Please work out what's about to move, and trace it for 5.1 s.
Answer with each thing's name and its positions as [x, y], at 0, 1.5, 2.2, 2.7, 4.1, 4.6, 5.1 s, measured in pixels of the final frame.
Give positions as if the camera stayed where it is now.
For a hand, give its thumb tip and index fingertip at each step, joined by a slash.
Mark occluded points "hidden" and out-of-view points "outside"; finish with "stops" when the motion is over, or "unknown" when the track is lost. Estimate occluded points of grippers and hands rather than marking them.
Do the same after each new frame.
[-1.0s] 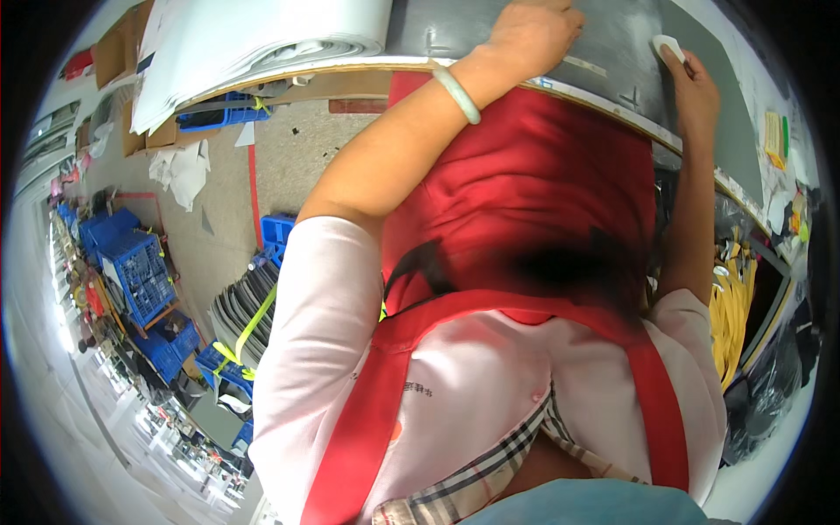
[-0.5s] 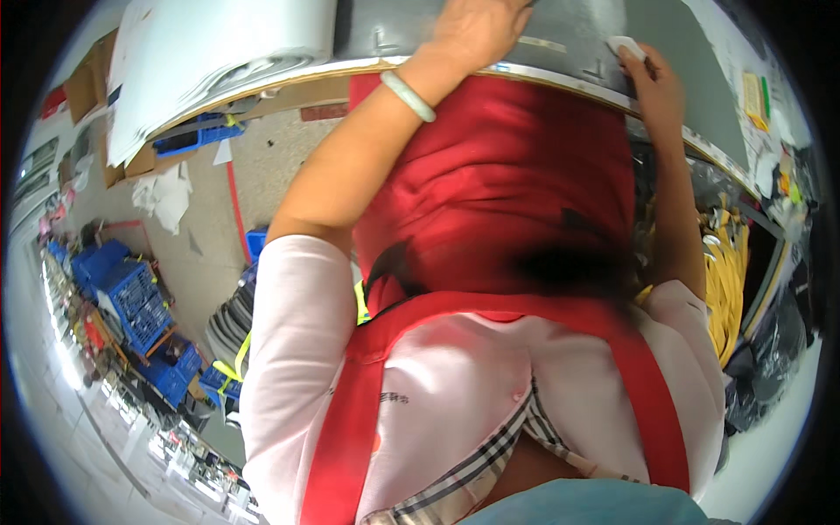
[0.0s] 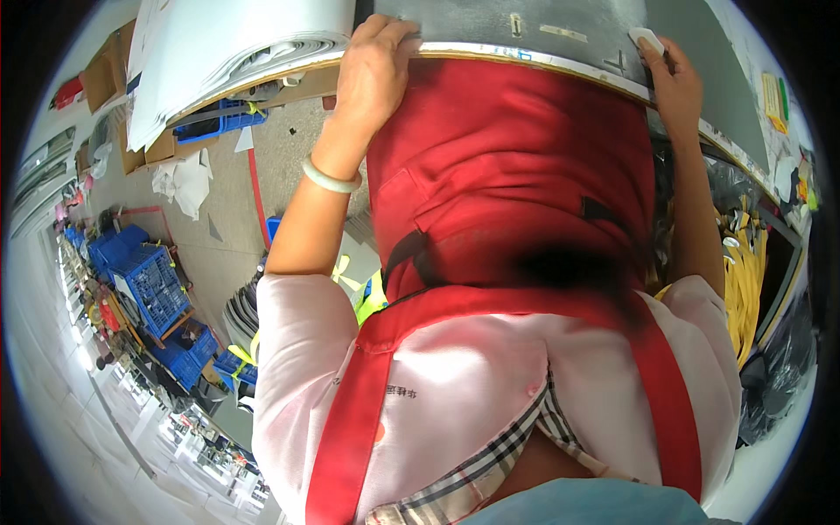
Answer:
white tailor's chalk: [646, 38] [627, 62] [637, 63] outside hidden hidden outside
left hand: [416, 42]/[412, 30] outside outside [532, 3]/outside [541, 4]/outside [547, 8]/outside [551, 6]/outside
right hand: [640, 43]/[640, 35] [627, 67]/[626, 58] [629, 59]/[629, 51] outside outside outside outside

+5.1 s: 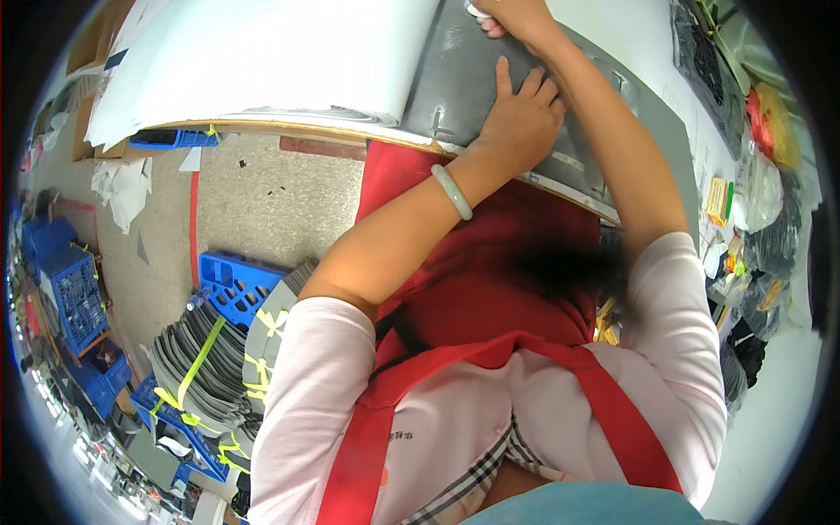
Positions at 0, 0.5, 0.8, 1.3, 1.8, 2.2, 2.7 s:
white tailor's chalk: [476, 12] [454, 107] [448, 115] [444, 109] [632, 111] [637, 98] hidden
gray slotted marking template: [530, 84] [530, 84] [530, 84] [530, 84] [530, 84] [530, 84] [568, 112]
left hand: [554, 119]/[558, 94] [563, 118]/[561, 101] [563, 116]/[562, 98] [558, 116]/[556, 97] [559, 114]/[558, 95] [542, 102]/[548, 84] [510, 159]/[519, 142]
right hand: outside [452, 106]/[455, 98] [449, 104]/[450, 94] [446, 116]/[458, 107] [619, 112]/[625, 107] [642, 107]/[646, 96] [675, 105]/[662, 90]

